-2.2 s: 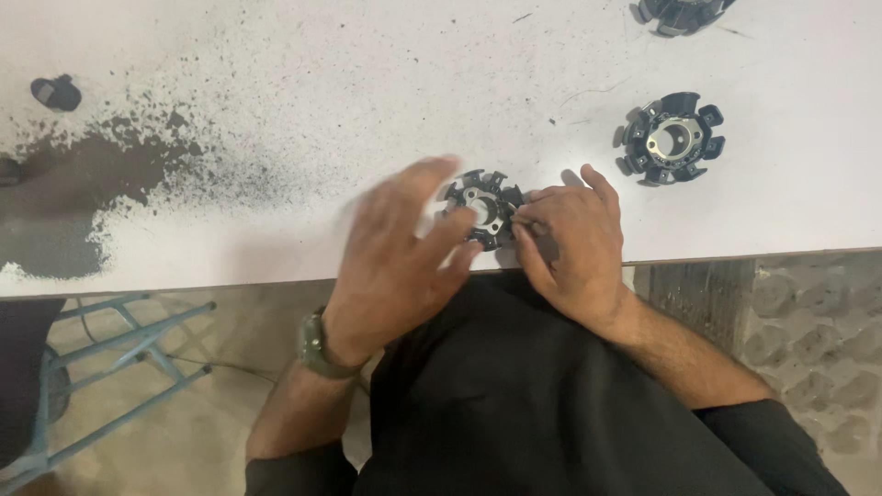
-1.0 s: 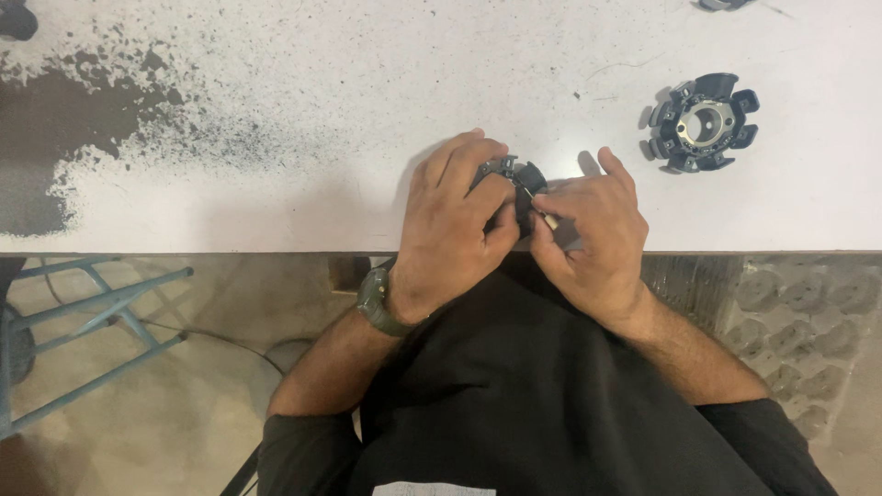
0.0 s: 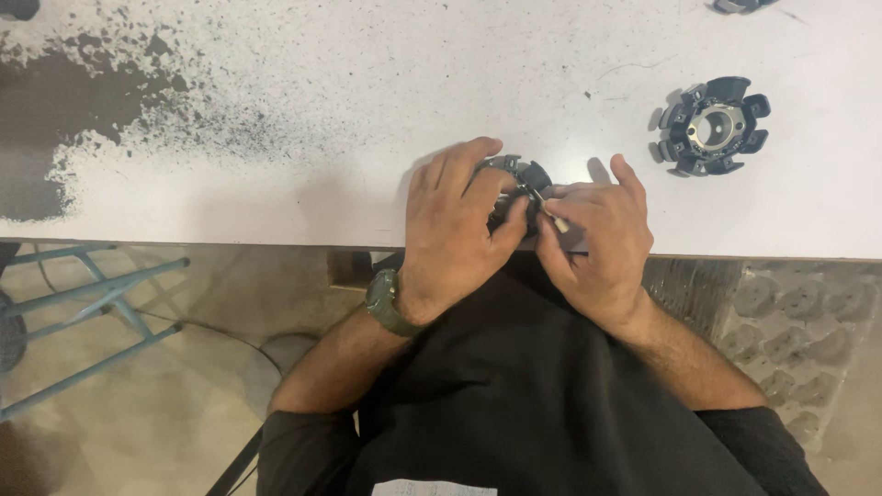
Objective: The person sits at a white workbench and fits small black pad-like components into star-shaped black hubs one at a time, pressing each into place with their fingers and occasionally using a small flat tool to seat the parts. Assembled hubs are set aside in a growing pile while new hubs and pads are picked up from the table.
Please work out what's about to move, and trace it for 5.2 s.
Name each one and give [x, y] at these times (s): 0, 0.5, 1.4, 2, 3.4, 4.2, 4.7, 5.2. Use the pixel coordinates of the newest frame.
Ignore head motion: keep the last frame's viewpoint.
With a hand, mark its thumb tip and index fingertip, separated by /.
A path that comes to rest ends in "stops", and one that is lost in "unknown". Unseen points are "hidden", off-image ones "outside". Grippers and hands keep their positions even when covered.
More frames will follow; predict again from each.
black star-shaped hub with metal centre: [511, 197] [511, 197] [510, 198] [508, 198] [513, 209] [587, 192] [692, 159] [713, 142]
black star-shaped hub with metal centre: [741, 4] [741, 4] [741, 4] [741, 4] [741, 4] [741, 4] outside [541, 191]
small blade with yellow taped handle: [554, 218] [550, 215] [541, 203] [557, 202] [543, 214] [601, 183] [723, 154] [745, 139]
left hand: [517, 204]/[507, 185] [514, 208]/[511, 196] [511, 196]/[505, 184] [495, 182]/[496, 166] [492, 202]/[493, 185] [559, 173]/[564, 141] [729, 37]/outside [555, 216]/[571, 143]
right hand: [545, 215]/[555, 202] [544, 216]/[549, 203] [541, 213]/[545, 200] [546, 201]/[559, 189] [536, 215]/[544, 207] [599, 190]/[612, 178] [713, 155]/[733, 151] [724, 150]/[753, 146]

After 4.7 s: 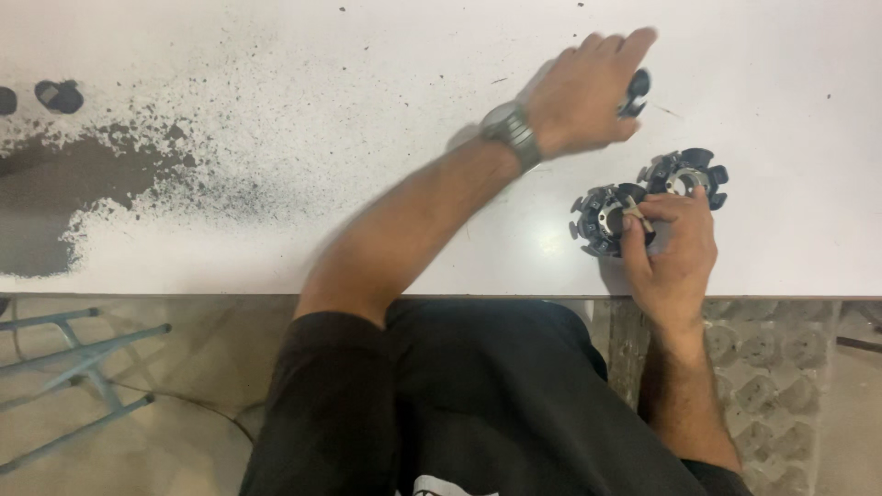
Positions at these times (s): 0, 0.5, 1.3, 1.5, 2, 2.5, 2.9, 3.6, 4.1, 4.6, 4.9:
black star-shaped hub with metal centre: [620, 91] [483, 243] [481, 242] [483, 245] [480, 244] [480, 244] [480, 246] [483, 250] [481, 252] [488, 252] [493, 252]
small blade with yellow taped handle: [638, 215] [649, 203] [508, 249] [515, 256] [519, 256] [511, 252] [525, 247] [514, 259] [506, 257] [523, 244] [506, 185]
left hand: [632, 127]/[647, 31] [504, 267]/[509, 206] [482, 243]/[482, 230] [485, 251]/[483, 240] [485, 243]/[478, 234] [486, 240]/[481, 231] [481, 235]/[479, 215] [476, 237]/[478, 224] [464, 248]/[464, 235] [435, 226]/[431, 219] [353, 209]/[323, 180]
right hand: [631, 216]/[644, 212] [636, 211]/[655, 208] [509, 257]/[514, 245] [510, 257]/[513, 246] [512, 258]/[517, 244] [511, 258]/[511, 245] [518, 246]/[524, 235] [507, 257]/[511, 249] [504, 259]/[510, 249] [511, 239]/[521, 228] [489, 270]/[511, 245]

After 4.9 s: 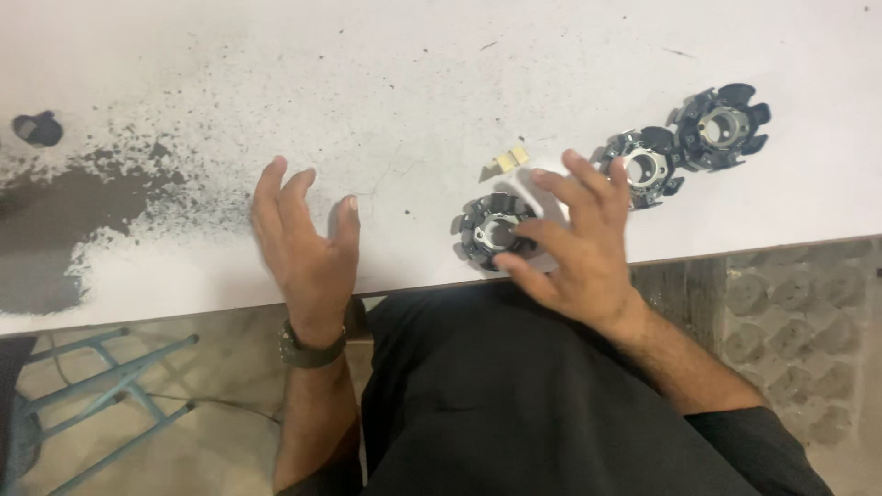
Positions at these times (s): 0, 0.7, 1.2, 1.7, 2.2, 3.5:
black star-shaped hub with metal centre: [642, 167] [672, 149] [774, 88] hidden hidden hidden
black star-shaped hub with metal centre: [499, 231] [636, 162] [743, 103] hidden hidden hidden
black star-shaped hub with metal centre: [721, 127] [724, 125] [808, 77] hidden hidden hidden
small blade with yellow taped handle: [509, 160] [509, 160] [509, 160] [509, 160] [690, 112] [563, 184]
small black plastic bobbin: outside outside outside outside outside [474, 126]
left hand: [349, 204]/[314, 178] [358, 213]/[334, 191] [362, 210]/[338, 191] [359, 194]/[339, 170] [303, 229]/[282, 187] [479, 168]/[479, 132]
right hand: [498, 250]/[518, 220] [596, 207]/[644, 185] [709, 122]/[776, 102] [646, 106]/[660, 57] [679, 121]/[684, 117] [563, 194]/[561, 187]

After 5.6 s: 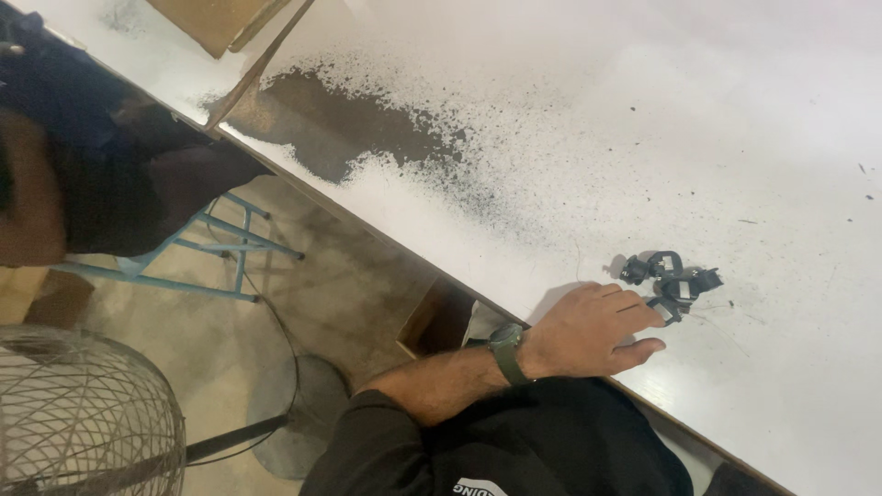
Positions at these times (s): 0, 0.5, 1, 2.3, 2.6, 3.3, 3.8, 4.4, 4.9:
small blade with yellow taped handle: hidden [831, 452] hidden [646, 377] [781, 401] [775, 400] [684, 361] [682, 357] [697, 365]
small black plastic bobbin: [663, 311] [663, 311] [663, 311] [663, 311] [663, 311] [658, 317] [649, 365] [679, 368] [669, 363]
left hand: [656, 351]/[653, 327] [565, 336]/[569, 298] [505, 340]/[517, 314] [499, 315]/[487, 285] [532, 318]/[523, 305] [663, 336]/[652, 299] [627, 363]/[652, 349] [630, 361]/[670, 352] [626, 370]/[636, 355]

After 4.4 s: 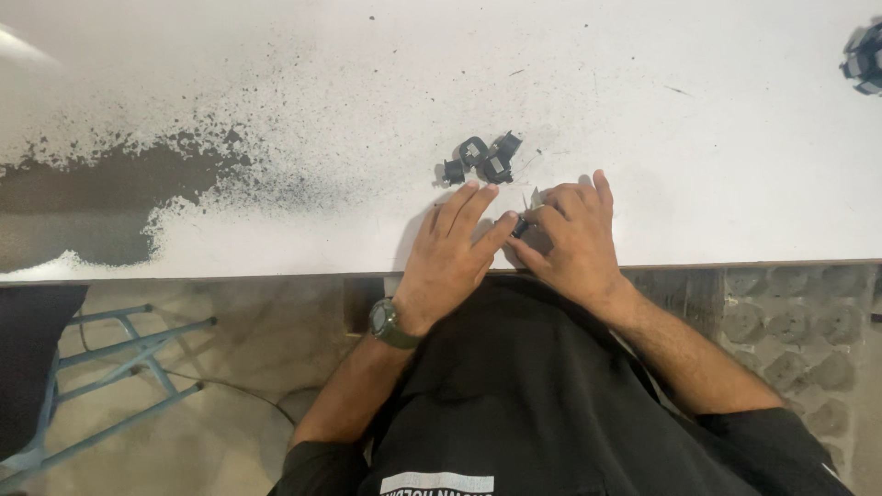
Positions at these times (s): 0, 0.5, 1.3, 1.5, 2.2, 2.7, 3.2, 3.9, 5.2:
small blade with yellow taped handle: [533, 208] [544, 208] [560, 217] [556, 227] [529, 261] [527, 263] [524, 264] [529, 239] [526, 215]
left hand: [491, 242]/[512, 216] [496, 249]/[494, 233] [505, 250]/[500, 237] [504, 251]/[500, 239] [503, 251]/[500, 245] [499, 248]/[496, 239] [497, 247]/[497, 242] [488, 249]/[479, 240] [487, 245]/[483, 235]
right hand: [516, 244]/[529, 218] [523, 256]/[533, 224] [564, 229]/[569, 210] [557, 240]/[567, 223] [524, 262]/[528, 250] [521, 264]/[525, 252] [519, 265]/[523, 260] [530, 254]/[519, 244] [513, 259]/[517, 229]

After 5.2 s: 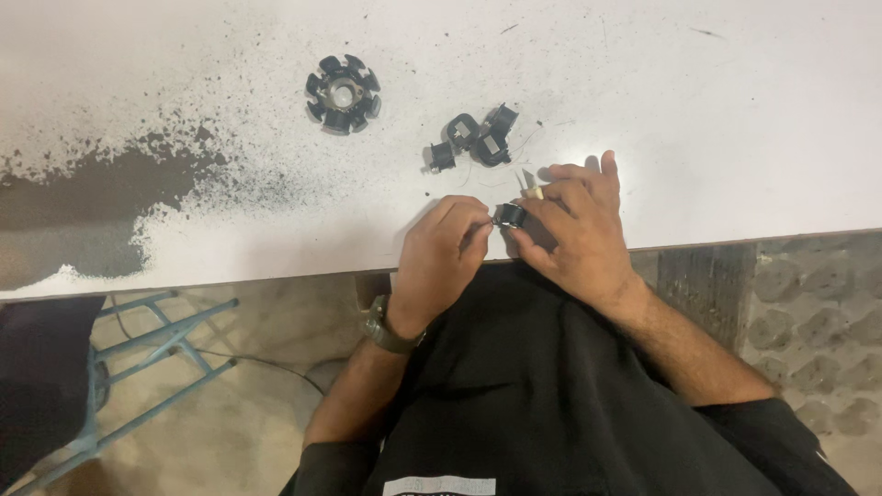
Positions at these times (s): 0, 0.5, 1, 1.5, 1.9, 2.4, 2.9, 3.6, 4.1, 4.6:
small blade with yellow taped handle: [531, 189] [530, 242] [543, 218] [538, 201] [530, 191] [539, 193] [537, 191] [541, 191] [552, 225] [532, 238]
small black plastic bobbin: [509, 215] [509, 216] [523, 197] [586, 169] stops
small black plastic bobbin: [441, 156] [441, 156] [441, 156] [468, 191] [512, 225] [517, 219] [519, 219] [521, 217] [512, 216] [514, 213]
left hand: [488, 226]/[482, 217] [504, 229]/[494, 224] [488, 213]/[479, 200] [483, 194]/[473, 176] [498, 242]/[507, 200] [499, 243]/[507, 221] [512, 239]/[517, 216] [503, 237]/[509, 219] [509, 240]/[495, 218] [503, 233]/[502, 221]
right hand: [519, 237]/[521, 206] [530, 248]/[532, 236] [542, 222]/[541, 212] [530, 242]/[527, 213] [513, 242]/[520, 206] [520, 235]/[531, 208] [523, 234]/[531, 206] [521, 235]/[533, 205] [540, 238]/[548, 227] [530, 241]/[532, 233]

